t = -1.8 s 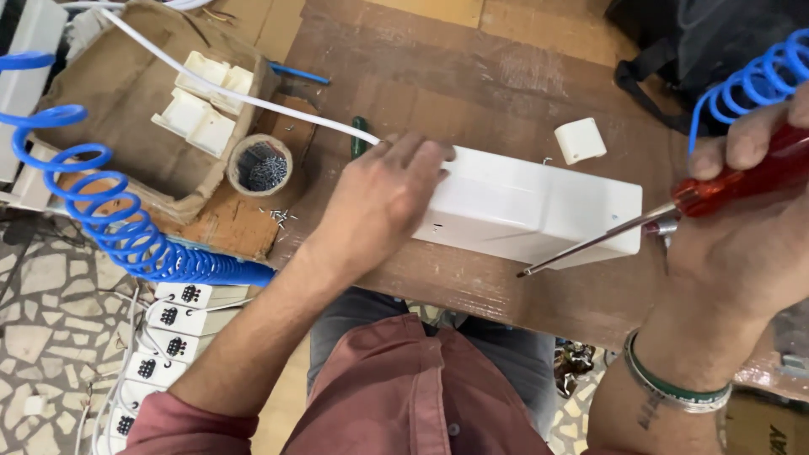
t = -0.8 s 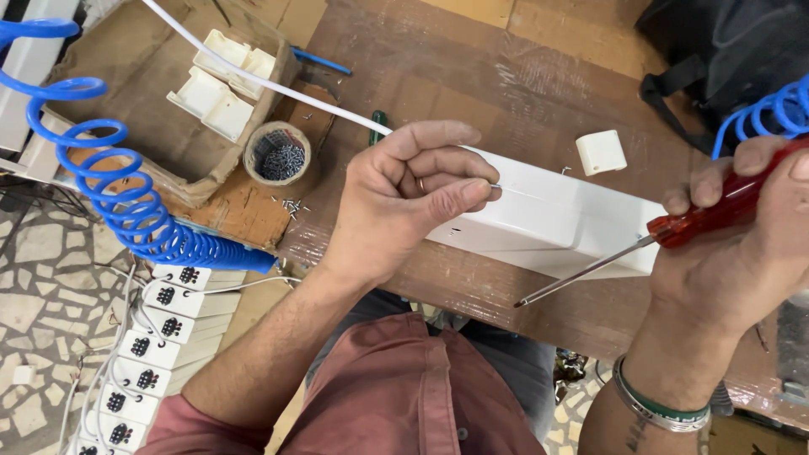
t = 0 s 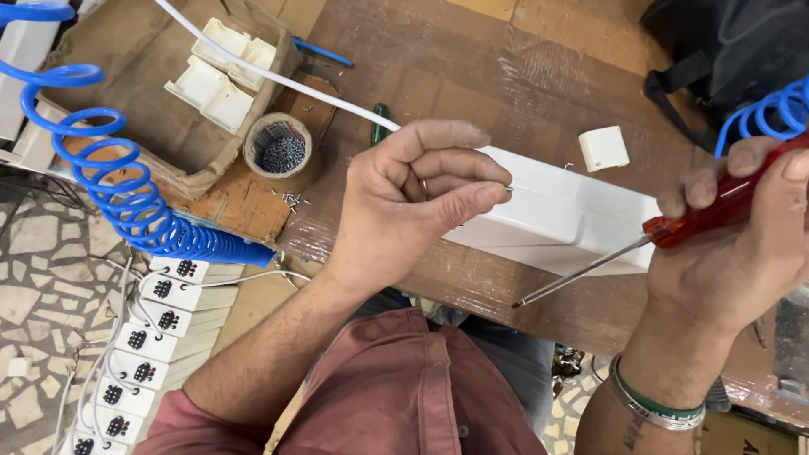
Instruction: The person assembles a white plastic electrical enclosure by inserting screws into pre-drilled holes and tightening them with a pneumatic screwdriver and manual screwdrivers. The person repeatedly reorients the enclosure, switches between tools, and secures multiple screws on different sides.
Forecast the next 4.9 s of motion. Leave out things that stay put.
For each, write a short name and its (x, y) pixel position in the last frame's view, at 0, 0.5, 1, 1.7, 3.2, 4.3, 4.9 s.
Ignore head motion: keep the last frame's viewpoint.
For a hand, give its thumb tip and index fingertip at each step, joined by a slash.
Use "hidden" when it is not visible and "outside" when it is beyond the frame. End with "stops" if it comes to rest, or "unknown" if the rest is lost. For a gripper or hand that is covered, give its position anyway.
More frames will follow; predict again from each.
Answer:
red-handled screwdriver: (650, 238) (619, 259) (620, 256) (609, 254) (753, 220) (646, 221) (659, 225)
green-handled screwdriver: (378, 136) (378, 136) (378, 136) (378, 136) (378, 136) (383, 181) (464, 87)
small metal screw: (508, 188) (545, 219) (554, 227) (548, 226) hidden hidden hidden
left hand: (490, 201)/(480, 140) (514, 230)/(508, 171) (525, 239)/(510, 179) (518, 239)/(504, 179) (379, 221)/(373, 210) (380, 199)/(379, 176) (496, 48)/(482, 125)
right hand: (791, 165)/(767, 159) (547, 236)/(569, 217) (560, 238)/(566, 226) (553, 238)/(558, 225) outside (624, 275)/(651, 279) (688, 316)/(713, 306)

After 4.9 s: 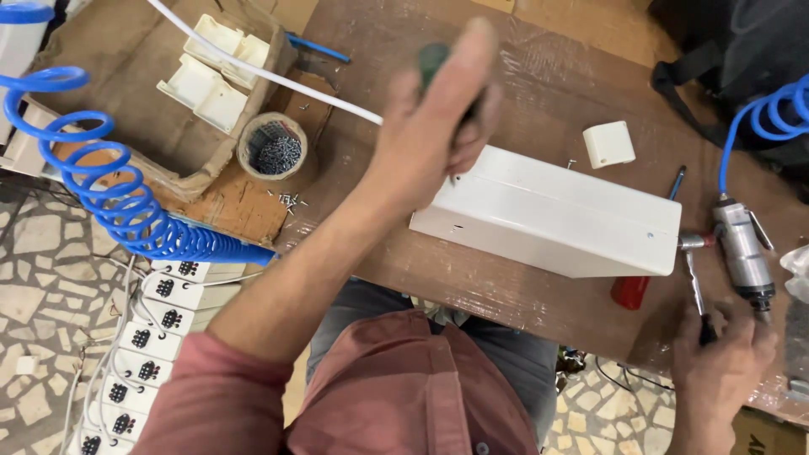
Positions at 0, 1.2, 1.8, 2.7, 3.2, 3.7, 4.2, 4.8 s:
green-handled screwdriver: (440, 101) (466, 140) (482, 243) (501, 219) (418, 118) (467, 133) (484, 148) (482, 139)
ratchet wrench with black grip: (702, 313) (695, 314) (700, 311) (696, 311) (699, 311) (751, 291) (802, 228) outside
left hand: (477, 56)/(469, 134) (521, 130)/(470, 167) (536, 249)/(492, 255) (548, 212)/(520, 232) (467, 94)/(441, 135) (523, 124)/(475, 158) (537, 135)/(487, 179) (534, 119)/(493, 167)
right hand: (694, 319)/(720, 309) (687, 332)/(708, 335) (688, 327)/(709, 333) (685, 328)/(709, 329) (690, 329)/(713, 332) (739, 313)/(732, 316) (735, 179)/(804, 56) outside

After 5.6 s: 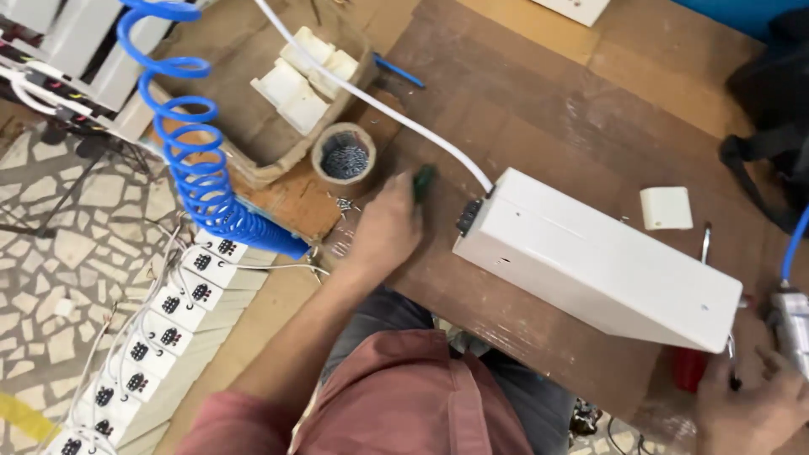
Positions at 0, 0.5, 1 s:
ratchet wrench with black grip: (734, 372) (729, 367) (720, 360)
left hand: (415, 210)/(411, 180) (344, 160)/(336, 166) (343, 145)/(354, 144)
right hand: (733, 361)/(770, 360) (749, 355)/(761, 351) (761, 328)/(780, 329)

